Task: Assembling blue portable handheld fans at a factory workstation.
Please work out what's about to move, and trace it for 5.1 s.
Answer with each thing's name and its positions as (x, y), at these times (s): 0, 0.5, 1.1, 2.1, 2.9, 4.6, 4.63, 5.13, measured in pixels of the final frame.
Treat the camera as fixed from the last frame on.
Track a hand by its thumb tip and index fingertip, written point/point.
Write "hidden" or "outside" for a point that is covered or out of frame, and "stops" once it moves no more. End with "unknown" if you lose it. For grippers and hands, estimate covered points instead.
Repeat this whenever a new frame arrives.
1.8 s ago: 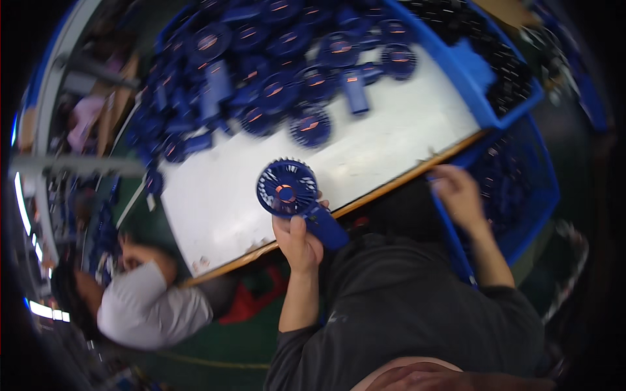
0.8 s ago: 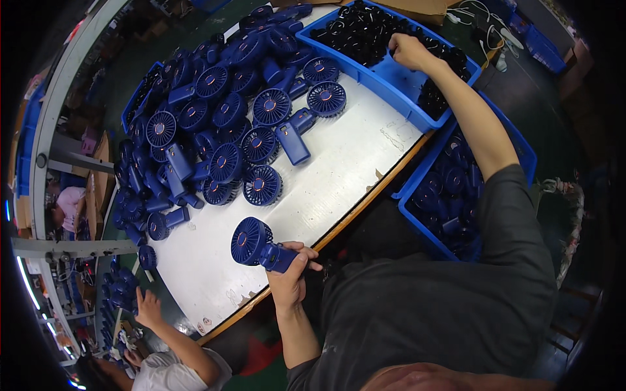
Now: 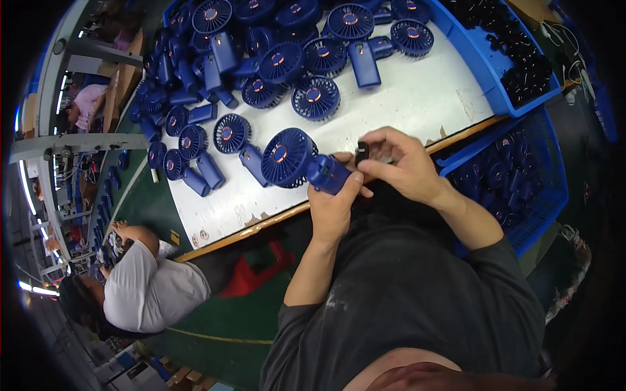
blue handheld fan: (304, 164) (325, 159) (526, 140) hidden hidden hidden hidden hidden
blue handheld fan: (240, 145) (240, 145) (240, 145) (333, 158) (310, 148) (525, 163) (521, 161) hidden
blue handheld fan: (199, 152) (199, 152) (199, 152) (199, 152) (199, 152) (198, 154) (201, 154) (340, 174)
small black clip: (362, 153) (329, 170) hidden hidden hidden hidden hidden hidden
left hand: (359, 173)/(350, 158) (304, 166)/(353, 150) (266, 156)/(221, 152) (322, 154)/(365, 144) (363, 165)/(354, 144) (214, 159)/(188, 155) (220, 160)/(196, 155) (310, 156)/(346, 150)
right hand: (363, 169)/(361, 152) (347, 185)/(329, 158) (505, 157)/(511, 143) (356, 205)/(361, 185) (385, 171)/(372, 163) (520, 175)/(529, 170) (515, 171)/(522, 166) (347, 218)/(351, 190)

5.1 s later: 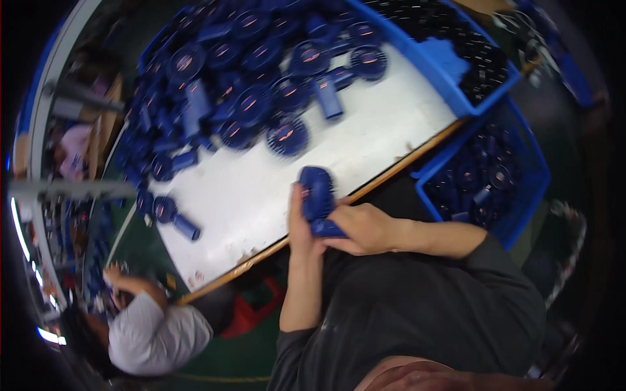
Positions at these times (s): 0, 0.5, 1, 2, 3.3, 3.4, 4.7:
blue handheld fan: (318, 203) (293, 201) (292, 184) (356, 167) hidden hidden hidden
blue handheld fan: (172, 215) (172, 215) (172, 215) (172, 215) (312, 187) (306, 189) (264, 193)
left hand: (288, 190)/(321, 180) (329, 234)/(323, 217) (339, 193)/(329, 173) (342, 192)/(292, 153) (336, 217)/(339, 183) (334, 221)/(334, 186) (316, 192)/(302, 179)
right hand: (331, 243)/(331, 217) (450, 48)/(449, 46) (362, 172)/(342, 154) (369, 210)/(358, 180) (379, 122)/(379, 113) (399, 87)/(400, 82) (360, 142)/(353, 135)

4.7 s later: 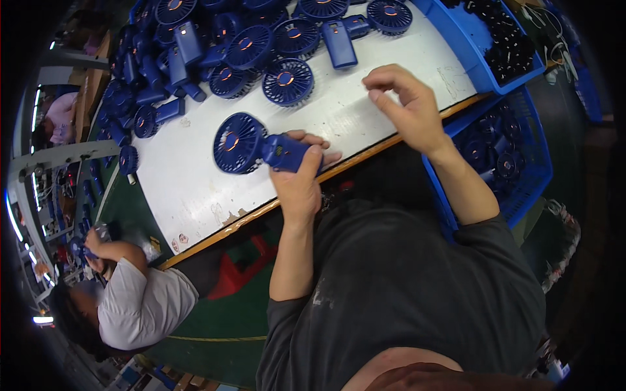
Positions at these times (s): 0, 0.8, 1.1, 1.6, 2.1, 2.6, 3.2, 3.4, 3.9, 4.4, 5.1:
blue handheld fan: (256, 148) (241, 192) (248, 206) (244, 234) (235, 272) (247, 263) (275, 228) (276, 217) (296, 196) (480, 132) hidden
blue handheld fan: (155, 117) (155, 117) (155, 117) (155, 117) (155, 117) (155, 117) (155, 117) (155, 117) (155, 117) (155, 117) (177, 153)
small black clip: hidden hidden hidden hidden hidden (446, 15) (337, 194) (330, 192) (317, 190) hidden hidden
left hand: (317, 149)/(302, 133) (290, 191)/(274, 174) (296, 204)/(281, 189) (291, 223)/(277, 212) (276, 253)/(263, 242) (298, 244)/(286, 230) (333, 210)/(318, 198) (334, 205)/(320, 190) (288, 197)/(322, 166) (191, 119)/(161, 128) (205, 153)/(195, 153)
right hand: (373, 98)/(366, 89) (465, 98)/(462, 88) (477, 18)/(474, 10) (458, 2)/outside outside (448, 10)/outside (335, 202)/(337, 181) (339, 207)/(338, 192) (329, 211)/(303, 190) (450, 157)/(453, 132) (449, 152)/(450, 138)

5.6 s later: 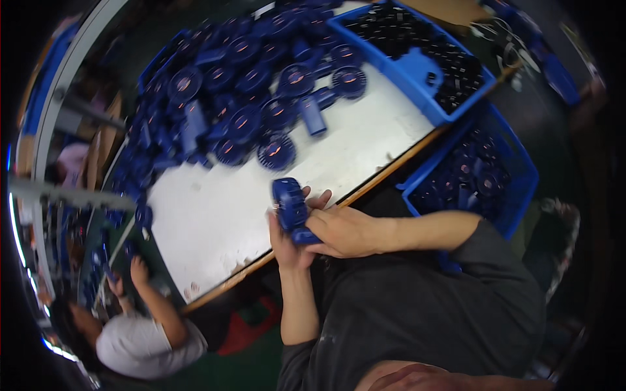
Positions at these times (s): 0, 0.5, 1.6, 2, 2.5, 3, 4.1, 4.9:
blue handheld fan: (292, 212) (280, 214) (288, 221) (285, 220) (477, 151) hidden hidden hidden
blue handheld fan: (189, 97) (189, 97) (189, 97) (189, 97) (189, 97) (188, 96) (274, 204) (269, 209)
small black clip: hidden (426, 59) (290, 223) hidden hidden hidden hidden hidden
left hand: (272, 213)/(313, 189) (323, 233)/(319, 222) (320, 235)/(323, 220) (298, 220)/(310, 203) (199, 156)/(179, 158) (204, 108)/(172, 104) (320, 225)/(311, 210) (315, 216)/(307, 206)
right hand: (316, 250)/(319, 227) (425, 69)/(423, 60) (309, 221)/(295, 212) (316, 242)/(299, 211) (462, 172)/(468, 159) (454, 176)/(457, 164) (411, 58)/(407, 50) (423, 62)/(420, 58)

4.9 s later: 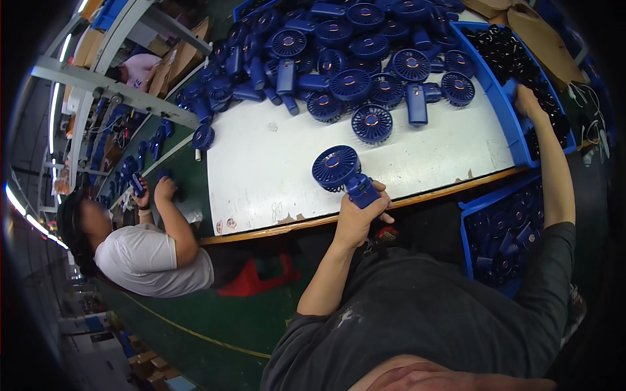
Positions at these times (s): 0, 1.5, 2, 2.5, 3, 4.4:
blue handheld fan: (344, 176) (369, 179) (534, 212) hidden hidden hidden
blue handheld fan: (288, 56) (288, 56) (285, 56) (350, 125) (391, 164) (364, 176)
left hand: (386, 200)/(382, 188) (381, 189)/(394, 177) (299, 74)/(270, 62) (382, 147)/(365, 131) (390, 176)/(422, 162) (368, 188)/(395, 186)
right hand: (519, 98)/(516, 93) (384, 216)/(382, 179) (516, 221)/(525, 212) (459, 215)/(463, 192) (411, 196)/(413, 180) (384, 190)/(371, 170)

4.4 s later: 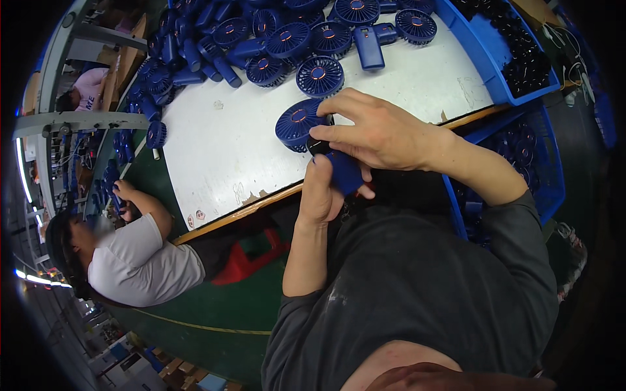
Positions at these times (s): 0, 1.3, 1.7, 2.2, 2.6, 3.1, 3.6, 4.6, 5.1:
blue handheld fan: (314, 138) (517, 163) hidden hidden hidden hidden hidden hidden hidden
blue handheld fan: (287, 41) (285, 46) (364, 129) (344, 106) (316, 133) (297, 135) (296, 137) (367, 118) (513, 160)
small black clip: hidden hidden hidden hidden hidden (476, 13) (361, 141) hidden hidden
left hand: (321, 151)/(355, 142) (277, 69)/(266, 49) (346, 122)/(344, 103) (371, 159)/(367, 126) (368, 164)/(362, 146) (352, 155)/(346, 140) (357, 151)/(348, 136) (376, 143)/(345, 103) (277, 66)/(237, 74)
right hand: (341, 150)/(320, 130) (498, 178)/(508, 169) (372, 174)/(376, 148) (472, 24)/(472, 23) (464, 22)/(467, 19) (474, 6)/(479, 12) (365, 150)/(364, 140) (360, 165)/(357, 130) (508, 178)/(520, 174)

